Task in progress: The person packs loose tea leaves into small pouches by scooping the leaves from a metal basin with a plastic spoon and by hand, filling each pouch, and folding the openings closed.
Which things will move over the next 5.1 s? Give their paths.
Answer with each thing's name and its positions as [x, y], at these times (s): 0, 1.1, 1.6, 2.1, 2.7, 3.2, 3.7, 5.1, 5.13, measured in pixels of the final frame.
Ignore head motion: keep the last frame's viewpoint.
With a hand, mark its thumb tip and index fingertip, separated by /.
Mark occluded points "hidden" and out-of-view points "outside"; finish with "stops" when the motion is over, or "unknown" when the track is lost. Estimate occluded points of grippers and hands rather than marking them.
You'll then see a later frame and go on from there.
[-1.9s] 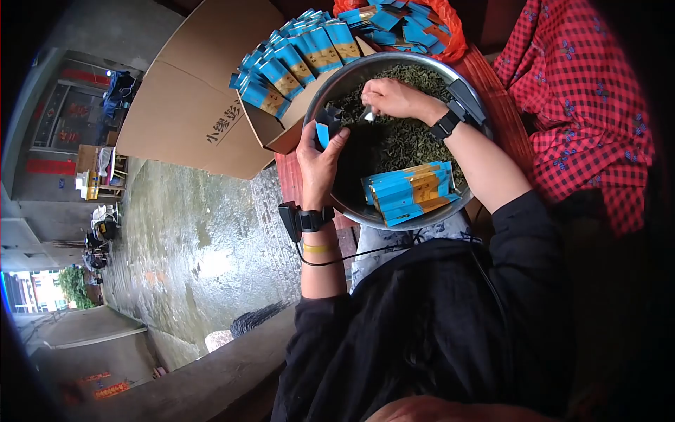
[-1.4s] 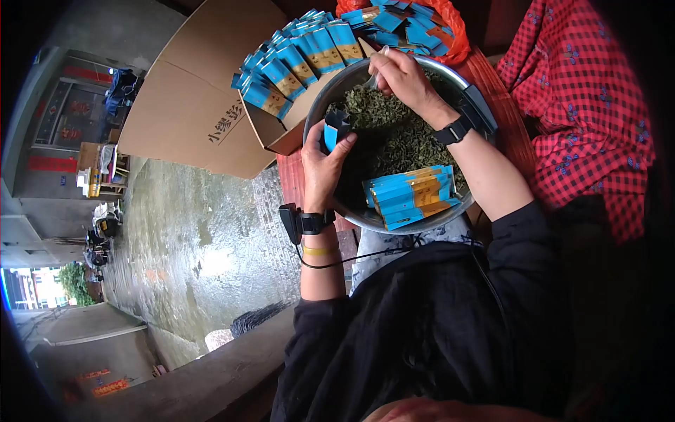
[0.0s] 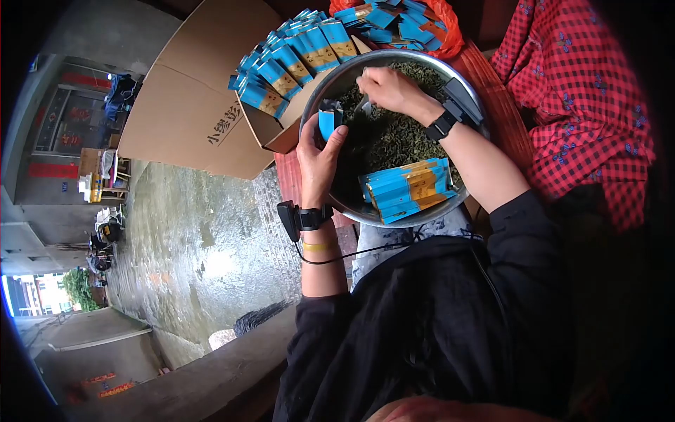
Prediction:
clear plastic spoon: [364, 104] [362, 115] [357, 84] [359, 100] [361, 116] [338, 98] [372, 107] stops
left hand: [344, 128]/[326, 115] [343, 127]/[326, 114] [345, 128]/[327, 115] [346, 128]/[328, 115] [343, 127]/[325, 114] [345, 129]/[327, 116] [342, 125]/[328, 115] [330, 123]/[347, 131] [329, 123]/[346, 132]
right hand: [357, 79]/[365, 86] [356, 96]/[364, 97] [363, 57]/[365, 67] [337, 100]/[339, 92] [356, 97]/[364, 99] [346, 82]/[347, 78] [364, 78]/[360, 71] [342, 126]/[338, 107] [341, 123]/[338, 106]

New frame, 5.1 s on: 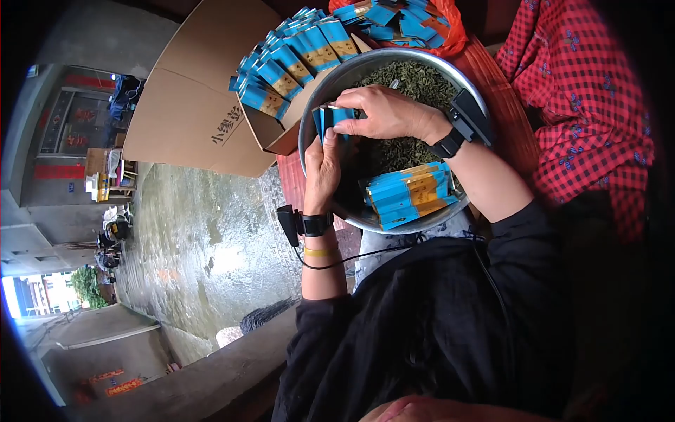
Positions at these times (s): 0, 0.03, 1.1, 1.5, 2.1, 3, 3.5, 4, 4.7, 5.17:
blue and gold tea pouch: [335, 127] [336, 127] [331, 130] [326, 125] [332, 139] [270, 73] [298, 66] [284, 69] stops
left hand: [328, 128]/[347, 134] [327, 128]/[345, 136] [320, 126]/[329, 123] [315, 128]/[325, 123] [320, 126]/[324, 134] [259, 77]/[265, 80] [287, 69]/[287, 70] [315, 83]/[319, 86] [406, 205]/[403, 194] [390, 191]/[397, 181]
right hand: [339, 131]/[336, 111] [338, 129]/[336, 110] [429, 325]/[447, 305] [319, 75]/[295, 58] [328, 140]/[319, 128] [341, 89]/[337, 87] [343, 101]/[339, 100] [362, 95]/[362, 94] [368, 96]/[368, 97] [368, 97]/[367, 95]

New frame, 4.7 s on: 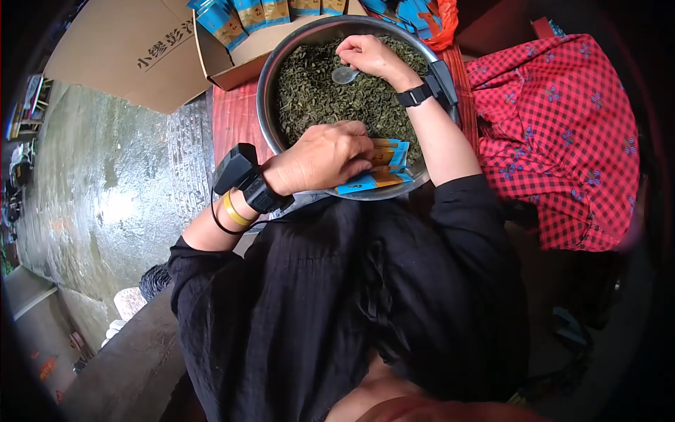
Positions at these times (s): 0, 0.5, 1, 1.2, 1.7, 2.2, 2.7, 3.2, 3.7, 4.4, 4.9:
clear plastic spoon: [346, 74] [346, 74] [346, 74] [346, 74] [346, 74] hidden hidden hidden [356, 65] [343, 55] [361, 42]
blue and gold tea pouch: [380, 154] [374, 160] [330, 83] [322, 45] [305, 56] [310, 61] [323, 73] [332, 74] [323, 60] [316, 52] [316, 55]
left hand: [364, 169]/[363, 158] [350, 152]/[359, 144] [308, 65]/[314, 58] [302, 41]/[303, 27] [311, 63]/[305, 43] [319, 78]/[311, 54] [321, 89]/[314, 61] [338, 93]/[327, 59] [334, 77]/[313, 49] [329, 67]/[309, 47] [329, 70]/[310, 49]
right hand: [340, 54]/[337, 55] [338, 55]/[336, 54] [330, 79]/[328, 83] [330, 44]/[320, 50] [327, 34]/[326, 51] [322, 48]/[312, 65] [329, 72]/[325, 82] [340, 74]/[344, 79] [359, 64]/[366, 59] [348, 50]/[350, 46] [337, 58]/[333, 63]

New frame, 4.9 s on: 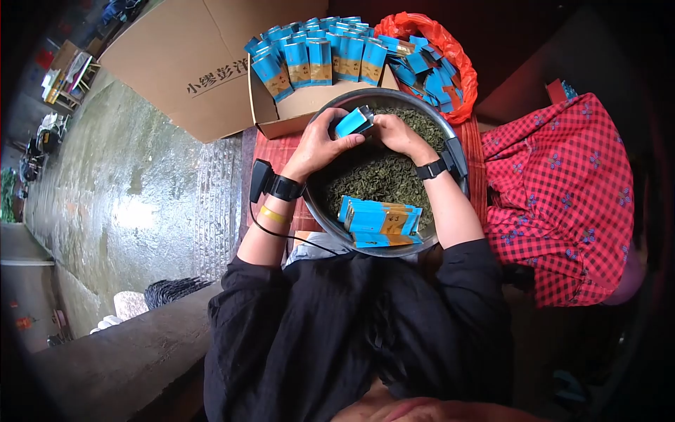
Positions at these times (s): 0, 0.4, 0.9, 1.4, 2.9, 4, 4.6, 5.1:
clear plastic spoon: [390, 115] [405, 106] [385, 107] hidden [395, 105] [385, 102] [370, 132] hidden
left hand: [362, 139]/[348, 117] [365, 145]/[348, 117] [365, 145]/[348, 117] [364, 144]/[350, 117] [364, 144]/[347, 117] [353, 134]/[347, 111] [352, 130]/[347, 108] [345, 129]/[341, 122]
right hand: [368, 127]/[365, 130] [414, 82]/[407, 97] [398, 95]/[400, 96] [370, 122]/[373, 124] [416, 82]/[407, 94] [406, 90]/[404, 93] [363, 124]/[370, 112] [357, 127]/[363, 121]

